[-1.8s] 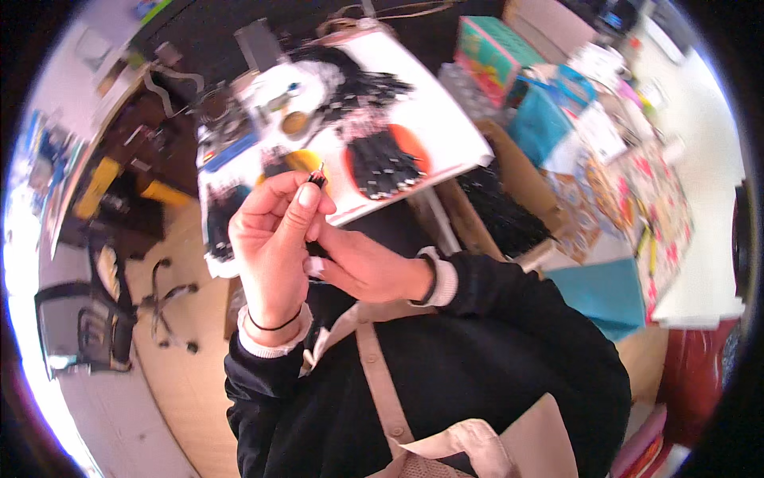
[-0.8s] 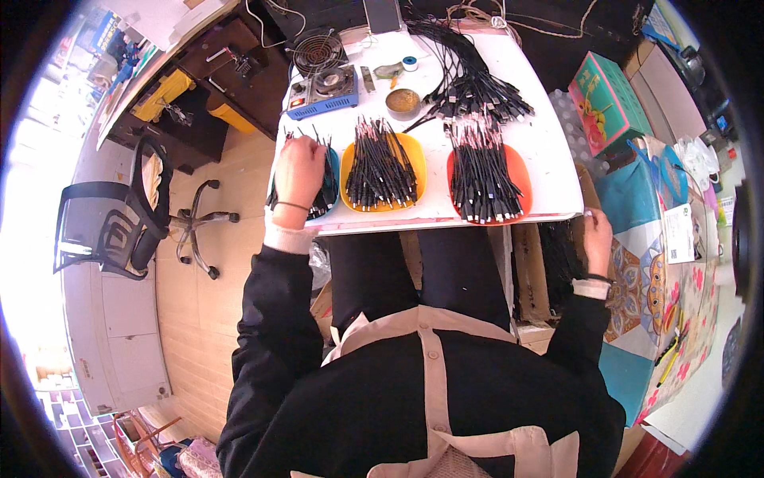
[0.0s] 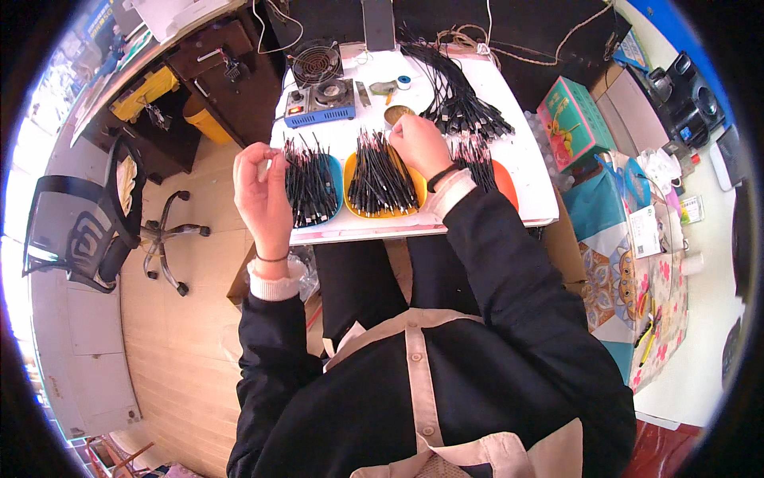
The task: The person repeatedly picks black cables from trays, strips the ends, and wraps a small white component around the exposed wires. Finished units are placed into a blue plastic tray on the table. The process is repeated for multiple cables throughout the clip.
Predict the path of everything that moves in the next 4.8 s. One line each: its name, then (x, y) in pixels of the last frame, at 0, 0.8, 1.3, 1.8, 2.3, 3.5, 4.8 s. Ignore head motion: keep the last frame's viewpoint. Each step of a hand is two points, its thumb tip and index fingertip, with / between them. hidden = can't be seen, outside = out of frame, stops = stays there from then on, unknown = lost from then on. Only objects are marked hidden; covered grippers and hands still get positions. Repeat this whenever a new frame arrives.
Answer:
short black cable: (282, 161) (347, 221) (416, 270) (439, 267) (437, 269) stops
short black cable: hidden (402, 151) (422, 258) hidden hidden hidden hidden
left hand: (276, 152)/(273, 149) (340, 212)/(351, 210) (415, 241)/(420, 245) (442, 260)/(445, 262) (432, 268)/(433, 275) (432, 262)/(441, 259) (430, 255)/(440, 256)
right hand: (393, 132)/(397, 136) (402, 118)/(406, 115) (431, 246)/(431, 235) (453, 256)/(453, 248) (459, 256)/(453, 245) (467, 217)/(461, 209) (502, 149)/(506, 147)

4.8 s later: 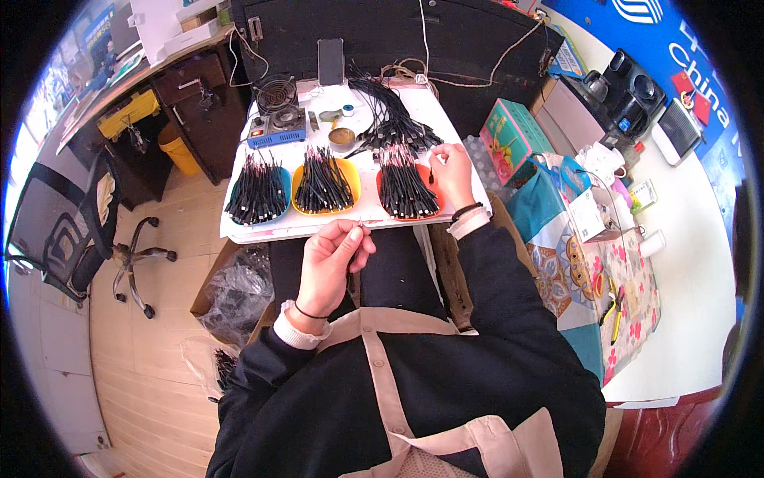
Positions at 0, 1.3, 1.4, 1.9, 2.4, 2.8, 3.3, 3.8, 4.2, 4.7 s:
short black cable: (361, 245) (373, 232) (374, 233) (367, 234) (352, 238) (346, 220) (303, 223) (363, 265) (383, 224) (384, 234)
short black cable: (431, 174) (378, 234) hidden hidden hidden hidden hidden hidden hidden hidden
long black USB cable: hidden hidden hidden hidden (402, 135) (432, 141) (298, 148) (384, 219) hidden hidden
left hand: (357, 230)/(366, 231) (368, 232)/(378, 234) (369, 235)/(380, 236) (366, 240)/(376, 245) (351, 232)/(360, 238) (340, 199)/(352, 201) (305, 191)/(318, 195) (358, 238)/(373, 248) (379, 223)/(390, 220) (377, 237)/(391, 241)
right hand: (431, 157)/(435, 155) (385, 221)/(380, 216) (385, 221)/(375, 219) (383, 216)/(375, 217) (403, 127)/(410, 124) (418, 107)/(418, 108) (365, 245)/(364, 233) (405, 184)/(396, 177) (392, 208)/(398, 206) (400, 221)/(397, 223)

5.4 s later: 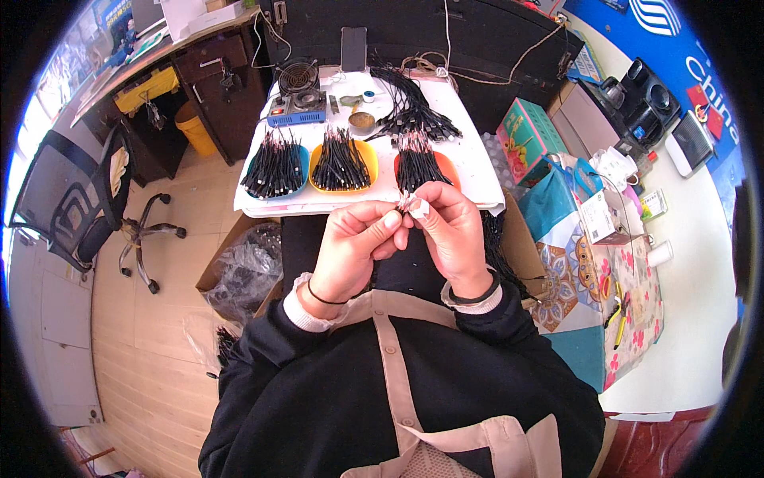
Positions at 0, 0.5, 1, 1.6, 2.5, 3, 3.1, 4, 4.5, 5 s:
short black cable: (400, 213) (404, 232) (393, 229) (385, 230) (392, 247) (398, 249) (398, 251) (388, 263) (377, 256) (383, 260)
left hand: (395, 214)/(408, 220) (398, 236)/(409, 240) (389, 228)/(400, 234) (380, 233)/(389, 240) (384, 253)/(388, 241) (386, 256)/(394, 243) (386, 259)/(396, 245) (381, 267)/(390, 266) (370, 256)/(377, 254) (375, 263)/(379, 260)
right hand: (414, 204)/(410, 205) (413, 219)/(395, 213) (395, 211)/(393, 205) (413, 192)/(421, 203) (409, 245)/(405, 243) (410, 249)/(410, 251) (412, 244)/(408, 249) (406, 265)/(405, 253) (409, 253)/(404, 235) (393, 251)/(388, 250)

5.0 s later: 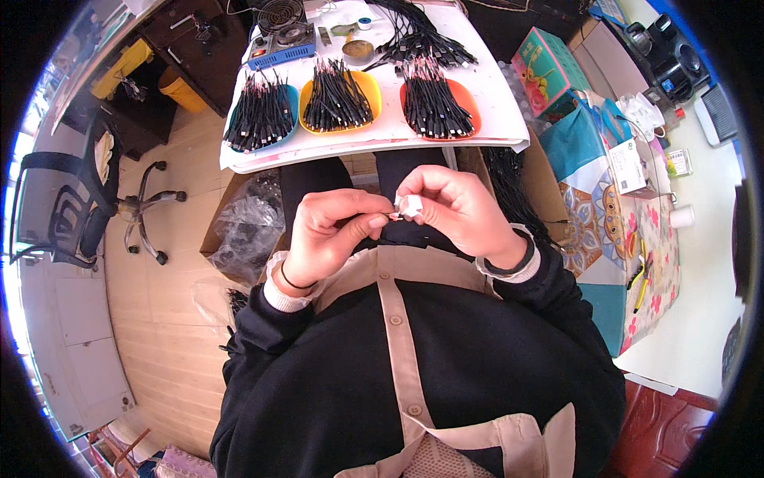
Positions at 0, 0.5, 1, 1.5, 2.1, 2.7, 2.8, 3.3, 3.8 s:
short black cable: (392, 216) (396, 217) (386, 239) (389, 199) (334, 68) (287, 120) (286, 120) (276, 133) (236, 158)
left hand: (383, 220)/(387, 215) (388, 218)/(396, 215) (384, 222)/(401, 219) (382, 200)/(395, 195) (357, 38)/(359, 36) (337, 57)/(336, 57) (336, 57)/(336, 58) (323, 43)/(321, 41) (273, 43)/(271, 42)
right hand: (404, 206)/(398, 203) (411, 217)/(411, 214) (413, 223)/(411, 210) (405, 201)/(407, 188) (376, 212)/(372, 212) (370, 214)/(365, 215) stops

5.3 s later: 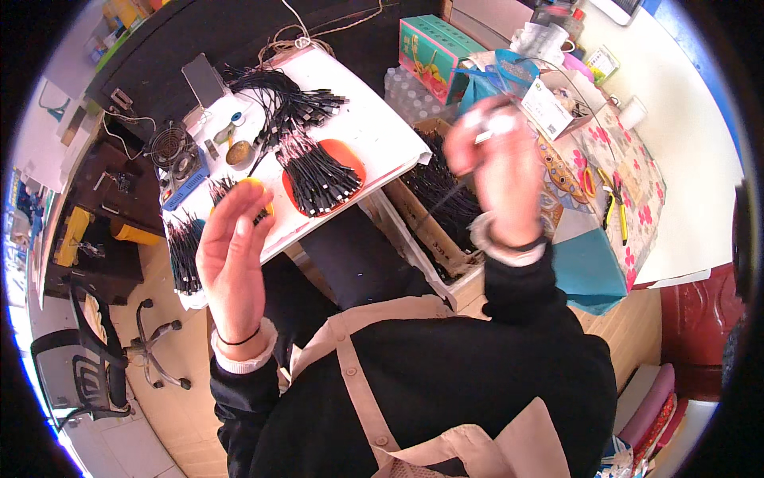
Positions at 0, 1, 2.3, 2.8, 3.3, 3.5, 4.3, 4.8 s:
short black cable: hidden (175, 237) (225, 304) (240, 287) (257, 273) (262, 277) (265, 279) (281, 271)
short black cable: hidden hidden (257, 189) (268, 195) (268, 275) (276, 281) hidden hidden
left hand: (239, 223)/(242, 190) (195, 235)/(191, 240) (199, 273)/(209, 269) (215, 260)/(223, 254) (232, 258)/(229, 242) (240, 263)/(237, 246) (262, 281)/(270, 276) (276, 275)/(283, 267)
right hand: (486, 123)/(463, 129) (323, 209)/(318, 206) (255, 183)/(264, 179) (250, 178)/(260, 176) (261, 267)/(264, 256) (271, 274)/(273, 262) (268, 264)/(266, 263) (279, 252)/(277, 255)

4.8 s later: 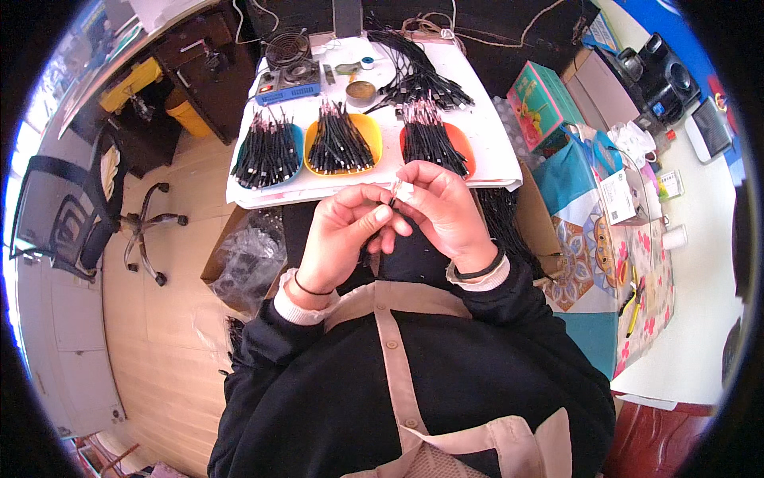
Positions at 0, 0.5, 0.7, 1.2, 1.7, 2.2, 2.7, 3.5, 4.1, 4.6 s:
short black cable: (392, 206) (390, 197) (390, 199) (383, 202) (381, 197) (389, 207) (398, 194) (385, 192) (361, 188) (365, 115)
short black cable: hidden hidden (447, 143) (448, 146) (419, 182) (398, 196) hidden hidden hidden hidden
long black USB cable: hidden hidden hidden hidden hidden hidden hidden (426, 82) (419, 69) (378, 169)
left hand: (384, 207)/(393, 204) (388, 198)/(393, 193) (388, 198)/(394, 194) (381, 195)/(388, 194) (378, 174)/(386, 165) (388, 186)/(394, 177) (389, 193)/(397, 190) (383, 197)/(393, 202) (359, 189)/(370, 194) (357, 73)/(372, 75)
right hand: (403, 187)/(396, 190) (441, 137)/(444, 139) (450, 136)/(454, 138) (449, 135)/(453, 135) (425, 153)/(426, 151) (404, 199)/(404, 190) (414, 179)/(408, 177) (424, 75)/(427, 77) (416, 63)/(427, 67) (403, 246)/(412, 238)

